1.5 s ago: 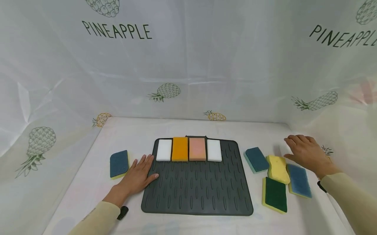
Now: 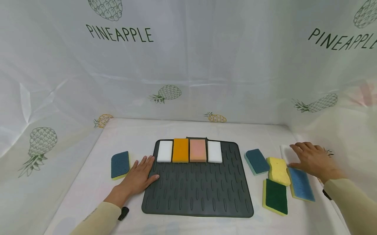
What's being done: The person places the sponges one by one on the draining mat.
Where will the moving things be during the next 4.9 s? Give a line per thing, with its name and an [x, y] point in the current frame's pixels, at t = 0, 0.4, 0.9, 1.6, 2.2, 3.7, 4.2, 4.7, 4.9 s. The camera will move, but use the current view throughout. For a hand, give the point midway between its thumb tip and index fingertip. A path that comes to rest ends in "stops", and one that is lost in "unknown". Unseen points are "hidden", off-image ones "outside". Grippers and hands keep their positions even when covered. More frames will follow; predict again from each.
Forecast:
white rectangular sponge: [290, 155] [288, 152] [289, 151] [290, 148] [280, 141] [231, 152] stops
right hand: [295, 158] [297, 156] [297, 153] [296, 153] [287, 145] [233, 152] [233, 153] [236, 149] [244, 147]

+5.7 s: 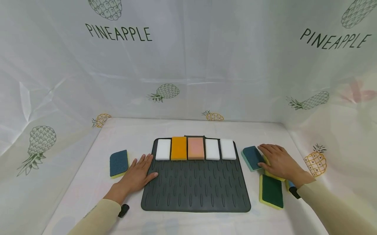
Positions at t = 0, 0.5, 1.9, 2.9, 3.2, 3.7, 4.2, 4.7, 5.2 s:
dark blue and teal sponge: [253, 158] [254, 160] [216, 156] [159, 180] stops
right hand: [263, 158] [262, 159] [221, 157] [160, 181] [160, 182] [159, 184] [161, 182] [191, 164] [231, 159]

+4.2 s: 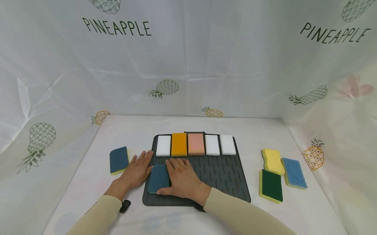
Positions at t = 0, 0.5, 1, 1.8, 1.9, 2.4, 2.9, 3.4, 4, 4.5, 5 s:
yellow contoured sponge: [273, 162] [273, 162] [273, 162] [273, 162] [274, 160] [273, 157] [272, 154] [263, 147] [247, 144] [233, 144] [216, 149]
right hand: [161, 178] [192, 160] [231, 154] [280, 165] [279, 165] [276, 160] [275, 157] [268, 151] [250, 146] [236, 147] [218, 152]

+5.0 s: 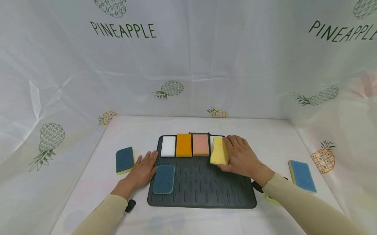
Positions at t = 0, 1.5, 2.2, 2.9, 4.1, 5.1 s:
yellow contoured sponge: [220, 151] [185, 178] [185, 179] hidden [184, 179] [184, 179]
right hand: [223, 153] [184, 180] [184, 180] unknown

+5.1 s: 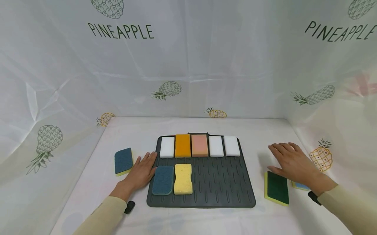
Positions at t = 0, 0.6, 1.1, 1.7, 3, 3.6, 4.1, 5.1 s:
light blue and yellow sponge: [300, 185] [300, 185] [303, 174] [302, 168] [217, 163] [205, 176] [203, 178] [203, 178]
right hand: [273, 159] [307, 176] [309, 178] [309, 174] [219, 165] [206, 178] [204, 180] [203, 180]

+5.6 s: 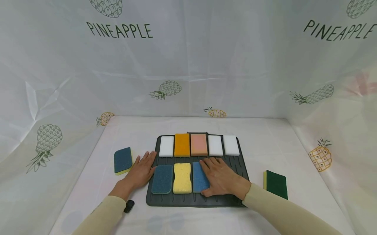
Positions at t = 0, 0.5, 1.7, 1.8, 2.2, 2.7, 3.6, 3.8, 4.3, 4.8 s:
green and yellow sponge: [276, 185] [276, 185] [275, 185] [275, 182] [272, 168] [245, 165] [221, 177] stops
right hand: [201, 179] [202, 179] [279, 189] [279, 187] [278, 173] [249, 169] [221, 178] [221, 178] [221, 178] [225, 171]

